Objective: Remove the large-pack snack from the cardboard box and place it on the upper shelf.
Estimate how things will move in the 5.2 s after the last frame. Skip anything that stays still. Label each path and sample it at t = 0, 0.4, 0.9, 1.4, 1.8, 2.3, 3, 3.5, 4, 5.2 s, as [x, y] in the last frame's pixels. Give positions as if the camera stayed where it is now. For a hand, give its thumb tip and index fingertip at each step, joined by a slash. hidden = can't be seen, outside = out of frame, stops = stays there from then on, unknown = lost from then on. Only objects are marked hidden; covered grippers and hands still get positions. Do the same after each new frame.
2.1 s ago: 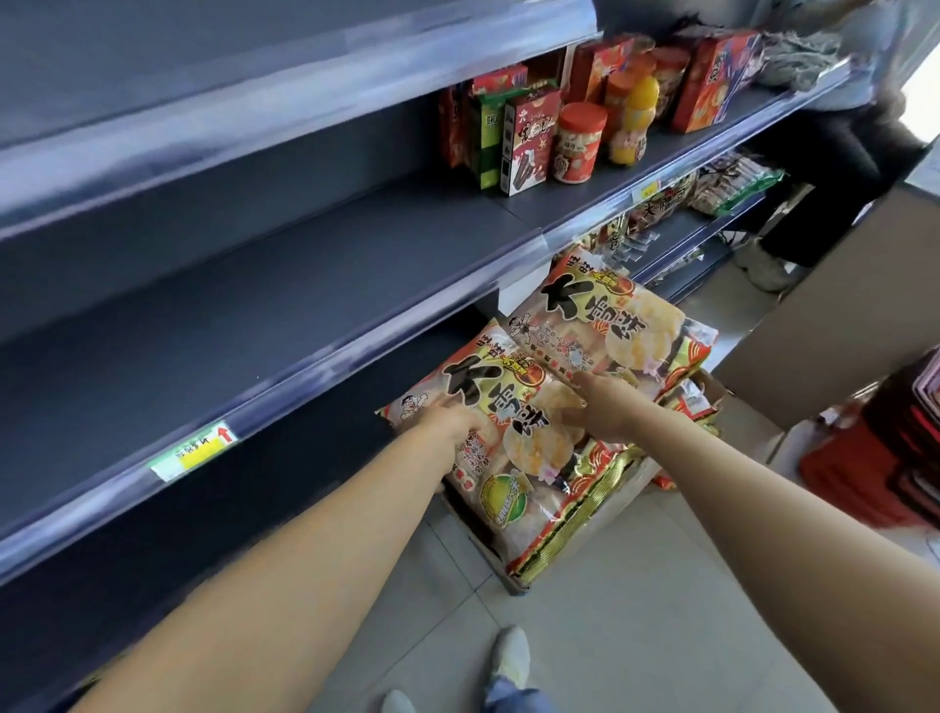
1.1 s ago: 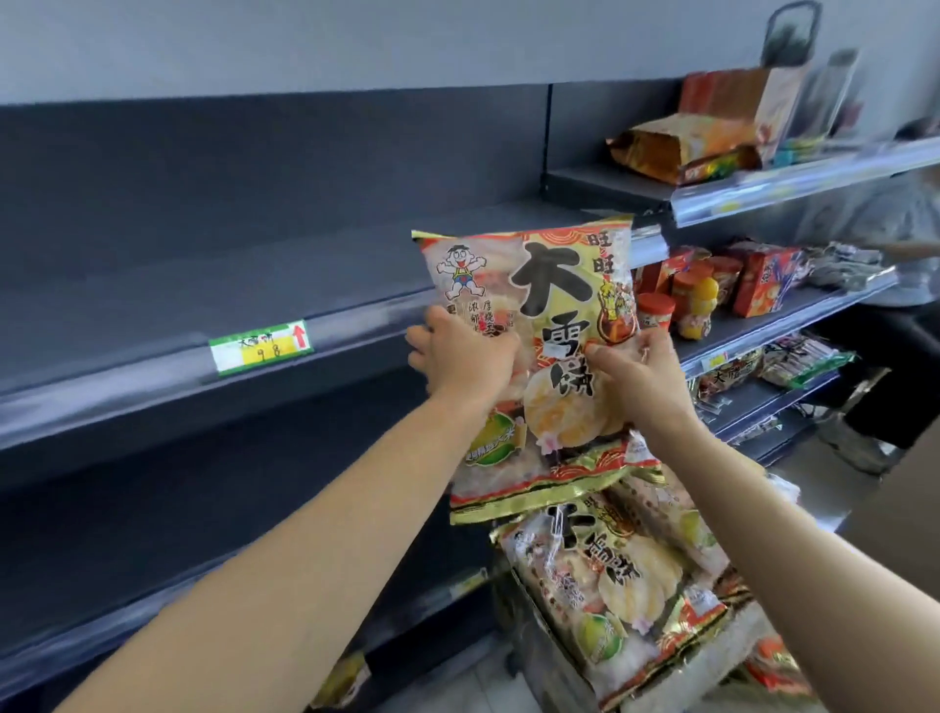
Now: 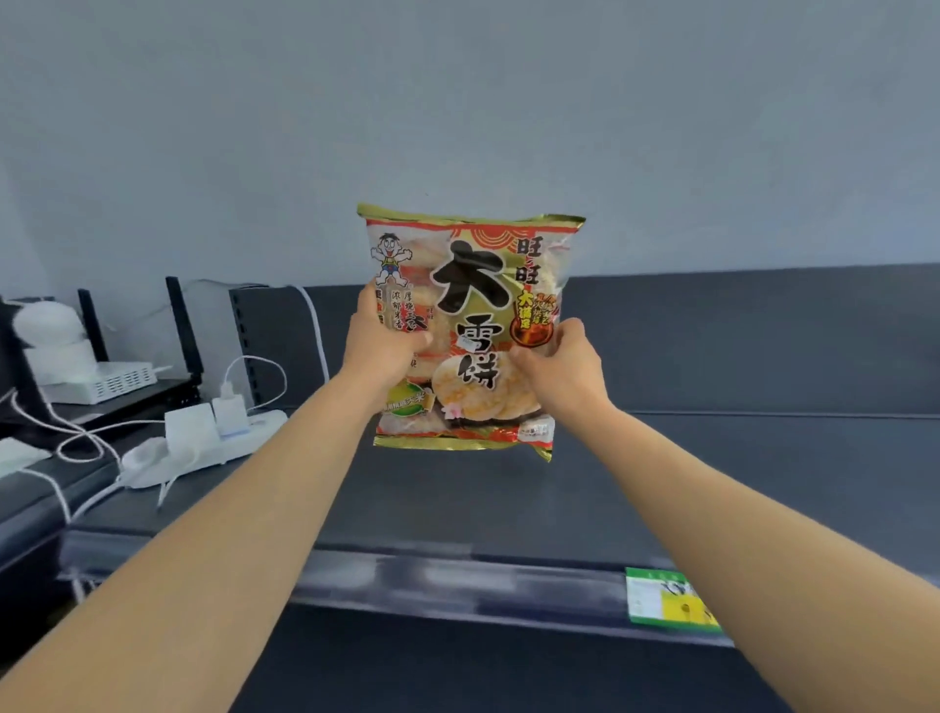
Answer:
large gold-edged rice cracker bag: [467, 332] [446, 350] [457, 355] [421, 342] stops
large gold-edged rice cracker bag: outside outside outside outside outside outside outside outside outside [586, 349]
left hand: [431, 333]/[391, 283] [400, 353]/[363, 307] [396, 357]/[377, 317] [559, 363]/[561, 329] outside unknown
right hand: [516, 343]/[542, 335] [476, 365]/[493, 346] [476, 376]/[498, 335] [572, 393]/[584, 352] outside unknown

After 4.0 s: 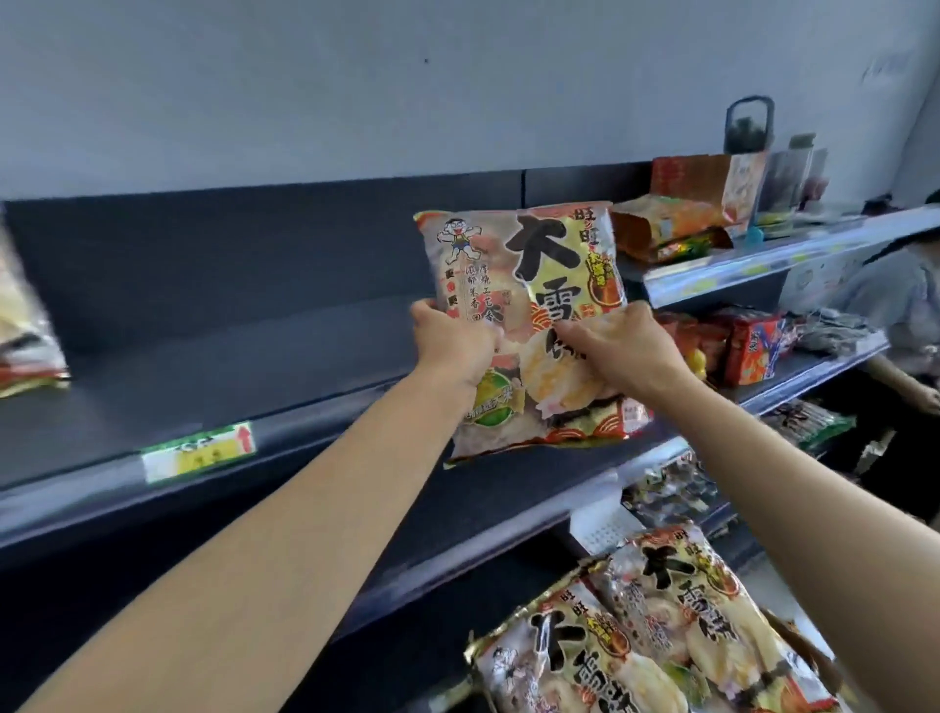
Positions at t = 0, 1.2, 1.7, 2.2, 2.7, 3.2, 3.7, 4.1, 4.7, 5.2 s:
large gold-edged rice cracker bag: [532, 331] [155, 273] [147, 279] [132, 279] [143, 279] stops
large gold-edged rice cracker bag: [573, 662] [573, 662] [573, 662] [573, 662] [573, 662] outside [591, 709] [610, 695] [556, 394] [341, 220]
left hand: [497, 330]/[449, 305] [91, 305]/[71, 283] [82, 314]/[59, 291] [109, 291]/[84, 259] [535, 411]/[524, 377] [593, 660]/[570, 654] [590, 707]/[557, 705] [597, 689]/[558, 702] [531, 401]/[456, 386] [297, 241]/[266, 214]
right hand: [557, 316]/[614, 308] [183, 288]/[212, 260] [175, 302]/[209, 277] [189, 313]/[202, 280] [543, 393]/[546, 370] [652, 637]/[659, 612] [616, 666]/[639, 637] [632, 656]/[646, 645] [611, 389]/[614, 366] [374, 219]/[386, 200]

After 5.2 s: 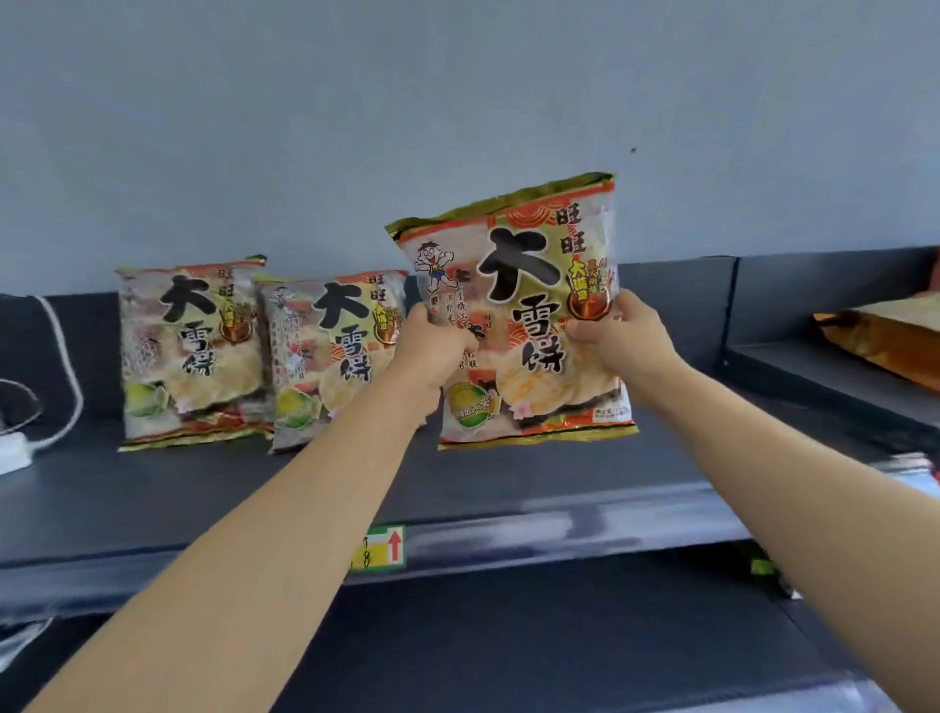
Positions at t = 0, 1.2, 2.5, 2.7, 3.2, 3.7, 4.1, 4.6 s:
large gold-edged rice cracker bag: [521, 316] [481, 329] hidden hidden [461, 338] stops
large gold-edged rice cracker bag: hidden hidden outside outside outside [801, 412] [660, 309] [617, 368]
left hand: [477, 342]/[453, 311] [480, 365]/[462, 337] outside outside outside [792, 450]/[691, 419] [619, 355]/[604, 328] [578, 375]/[576, 351]
right hand: [562, 327]/[578, 305] [527, 384]/[547, 355] outside outside outside outside/[930, 394] [709, 327]/[760, 297] [648, 367]/[676, 343]

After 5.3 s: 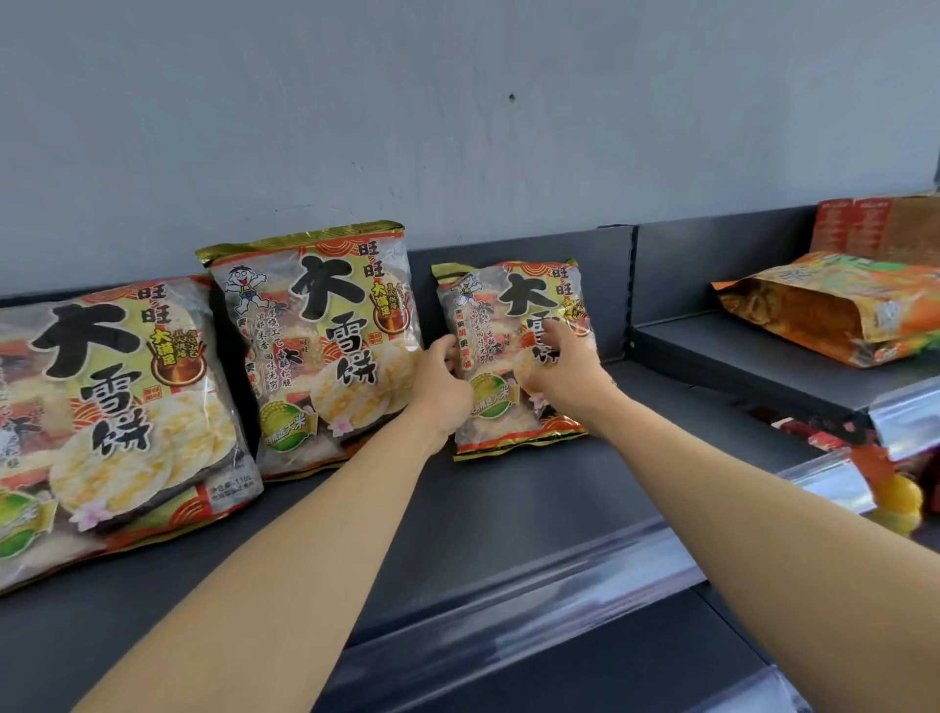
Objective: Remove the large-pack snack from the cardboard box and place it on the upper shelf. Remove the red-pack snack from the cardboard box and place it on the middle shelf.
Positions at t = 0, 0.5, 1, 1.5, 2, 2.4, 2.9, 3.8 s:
large gold-edged rice cracker bag: [517, 356] [526, 335] [505, 339] [515, 347] stops
left hand: [476, 387]/[461, 335] [478, 395]/[448, 346] [464, 392]/[433, 348] [595, 447]/[560, 387] outside outside outside outside
right hand: [531, 374]/[544, 318] [560, 364]/[598, 337] [565, 383]/[588, 354] [669, 451]/[663, 392] outside outside outside outside

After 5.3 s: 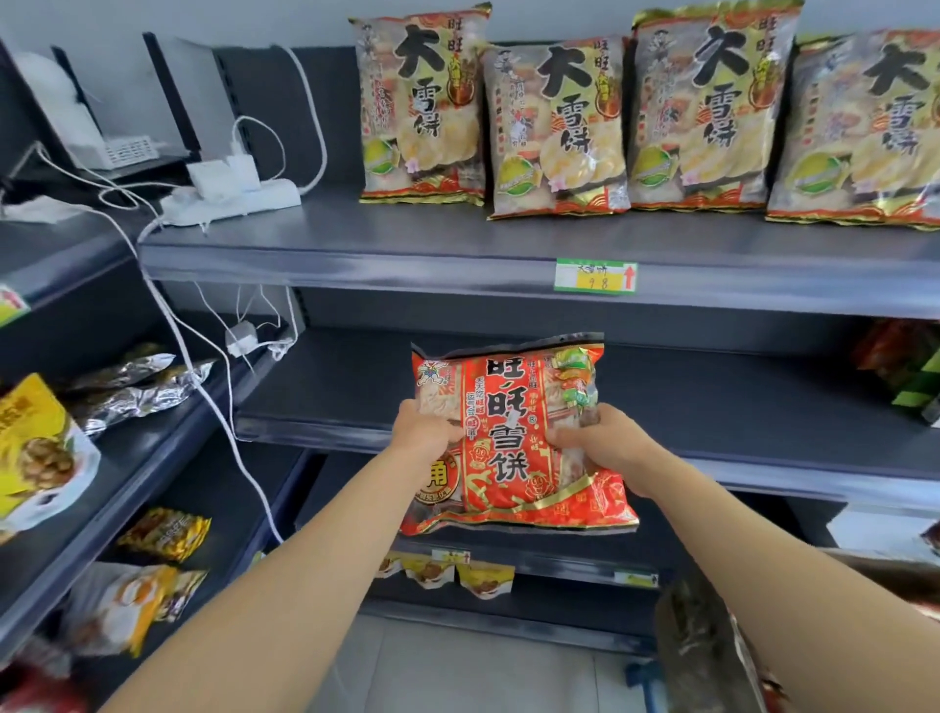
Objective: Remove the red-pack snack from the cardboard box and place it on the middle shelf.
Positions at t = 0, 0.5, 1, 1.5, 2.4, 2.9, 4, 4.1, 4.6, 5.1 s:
red rice cracker bag: [511, 437] [463, 403] [442, 350] [435, 319] [410, 310] [413, 276] stops
red rice cracker bag: outside outside outside outside outside outside [891, 697] [886, 697] [864, 670] [779, 504]
left hand: [466, 431]/[439, 412] [400, 408]/[394, 374] [375, 364]/[367, 322] [370, 328]/[369, 309] [369, 334]/[373, 319] [597, 455]/[605, 436] outside/[878, 676] outside/[879, 675] [890, 658]/[810, 613] [780, 522]/[718, 471]
right hand: [541, 438]/[548, 433] [492, 397]/[518, 387] [449, 363]/[467, 363] [442, 338]/[451, 328] [428, 340]/[441, 320] [623, 455]/[635, 429] outside outside outside [885, 522]/[893, 511]

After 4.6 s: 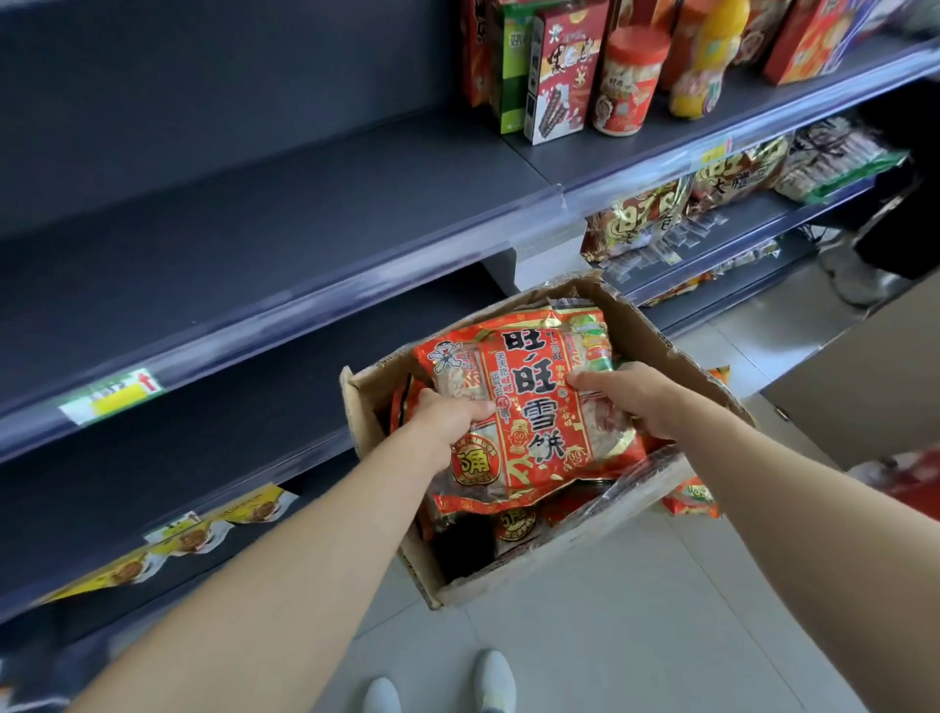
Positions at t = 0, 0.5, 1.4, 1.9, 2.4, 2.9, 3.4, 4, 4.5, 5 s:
red rice cracker bag: [529, 404] [302, 340] outside outside outside outside outside hidden hidden hidden
red rice cracker bag: hidden [554, 397] [554, 397] [554, 397] [554, 397] [554, 397] [554, 397] [553, 413] [560, 414] [539, 411]
left hand: [500, 407]/[451, 397] [261, 366]/[202, 327] outside outside outside outside [111, 412]/[121, 367] [526, 429]/[525, 427] [540, 418]/[511, 412] [493, 419]/[482, 410]
right hand: [564, 380]/[580, 389] [343, 307]/[396, 276] outside outside outside outside [207, 393]/[212, 332] [595, 404]/[601, 385] [593, 402]/[612, 395] [561, 404]/[594, 399]

